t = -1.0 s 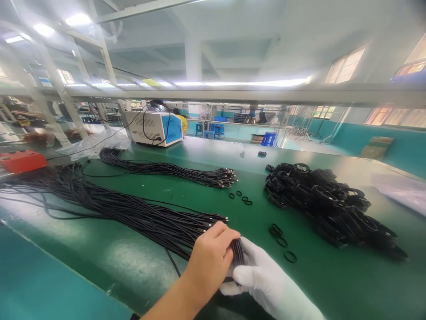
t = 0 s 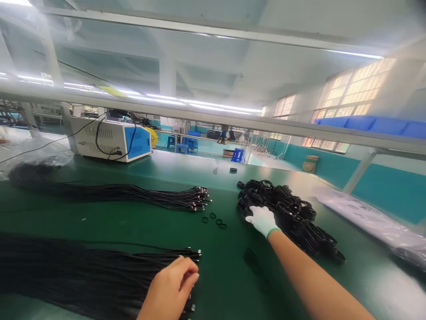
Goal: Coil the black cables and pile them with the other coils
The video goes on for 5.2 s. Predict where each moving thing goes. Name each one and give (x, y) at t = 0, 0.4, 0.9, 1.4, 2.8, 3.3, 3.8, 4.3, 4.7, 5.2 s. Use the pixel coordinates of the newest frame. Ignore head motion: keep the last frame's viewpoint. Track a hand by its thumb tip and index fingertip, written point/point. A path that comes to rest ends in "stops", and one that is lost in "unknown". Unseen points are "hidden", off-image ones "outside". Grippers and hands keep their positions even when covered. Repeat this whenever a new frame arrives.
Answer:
black USB cable: hidden hidden hidden hidden hidden outside (96, 295) (215, 303) outside (246, 243)
left hand: (194, 273)/(197, 282) (198, 278)/(202, 284) (107, 287)/(112, 283) (87, 268)/(84, 257) outside outside (97, 294)/(104, 288) (222, 318)/(219, 318) (225, 303)/outside (181, 278)/(185, 281)
right hand: (247, 210)/(249, 205) (264, 204)/(261, 201) (192, 317)/(190, 297) (145, 307)/(149, 276) outside outside unknown

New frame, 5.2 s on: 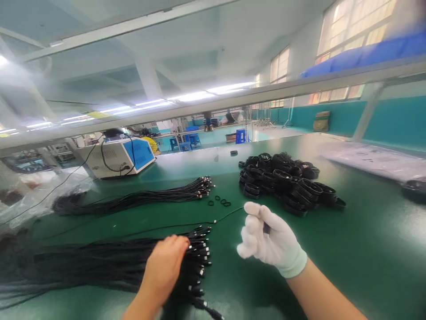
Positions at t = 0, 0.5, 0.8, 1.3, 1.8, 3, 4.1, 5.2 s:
black USB cable: (233, 212) (227, 272) (220, 269) (230, 259) (230, 265) (217, 296) (221, 265) (217, 314)
right hand: (257, 206)/(242, 210) (231, 234)/(216, 244) (221, 277)/(196, 284) (223, 246)/(212, 245) (224, 252)/(207, 250) (203, 295)/(197, 297) (214, 245)/(206, 242) (209, 295)/(197, 315)

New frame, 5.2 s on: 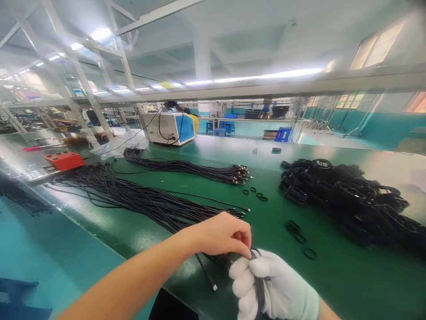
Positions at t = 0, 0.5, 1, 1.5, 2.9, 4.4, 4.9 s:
black USB cable: (259, 283) (257, 262) (256, 247) (266, 267) (249, 270) (262, 250) (245, 296)
left hand: (250, 261)/(245, 255) (185, 265)/(190, 267) (132, 252)/(138, 246) (259, 250)/(264, 259) (232, 251)/(234, 264) unknown
right hand: (253, 264)/(237, 274) (257, 255)/(235, 241) (267, 273)/(228, 289) (272, 250)/(227, 276) (254, 244)/(230, 247) (262, 234)/(252, 229) (250, 296)/(230, 288)

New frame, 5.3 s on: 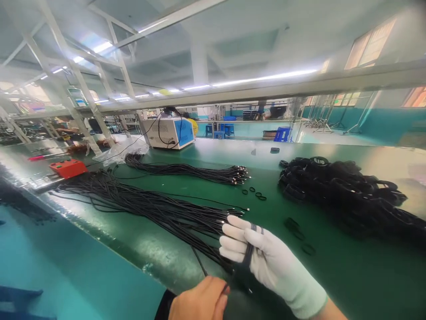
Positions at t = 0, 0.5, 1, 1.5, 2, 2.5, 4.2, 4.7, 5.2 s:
black USB cable: (248, 253) (237, 302) (244, 260) (237, 280) (235, 281) (242, 295) (251, 283) (252, 292) (243, 271)
right hand: (247, 233)/(234, 222) (238, 297)/(232, 286) (243, 236)/(230, 228) (230, 266)/(218, 261) (227, 270)/(218, 272) (239, 275)/(220, 280) unknown

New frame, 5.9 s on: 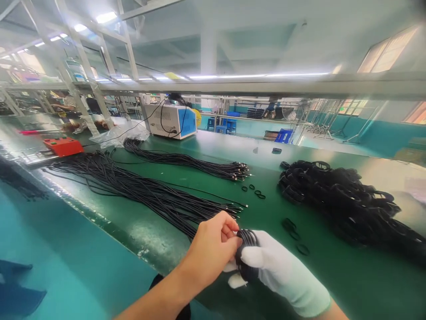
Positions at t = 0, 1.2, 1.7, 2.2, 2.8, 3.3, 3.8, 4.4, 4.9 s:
black USB cable: (247, 252) (258, 245) hidden hidden (321, 213) (278, 223) (266, 238) (241, 242) (242, 241)
black rubber band: (287, 223) (287, 223) (303, 216) (272, 211) (271, 213) (260, 225) (248, 251) (251, 253) (244, 248)
left hand: (236, 238)/(239, 234) (230, 230)/(231, 236) (291, 217)/(295, 218) (256, 213)/(267, 215) (267, 214)/(266, 217) (261, 219)/(254, 226) (235, 257)/(240, 257) (240, 270)/(251, 235) (232, 247)/(238, 250)
right hand: (242, 257)/(230, 255) (246, 245)/(237, 236) unknown

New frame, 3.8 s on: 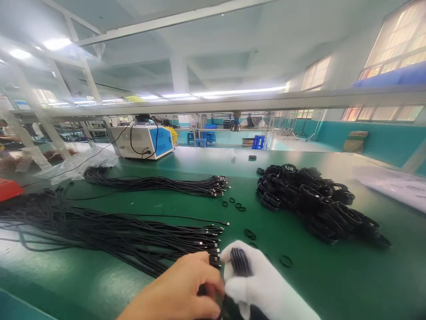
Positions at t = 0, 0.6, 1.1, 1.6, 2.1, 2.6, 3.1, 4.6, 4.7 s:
black USB cable: (242, 272) (219, 282) (220, 281) (230, 292) (238, 275) (234, 276) (228, 257) (218, 277) (220, 272)
black rubber band: (220, 300) (224, 302) (217, 296) (224, 309) (225, 276) (225, 276) hidden hidden hidden
left hand: (211, 308)/(216, 307) outside/(228, 271) (207, 295)/(216, 294) (218, 291)/(222, 300) (221, 269)/(215, 262) (219, 264)/(234, 246) (222, 242)/(221, 236) (207, 259)/(222, 255) (208, 257)/(222, 252)
right hand: (232, 293)/(225, 265) (210, 316)/(208, 264) (215, 303)/(214, 247) outside/(214, 277) (236, 306)/(218, 259) (232, 307)/(211, 269) (219, 272)/(220, 244) (216, 298)/(206, 273) (218, 289)/(208, 270)

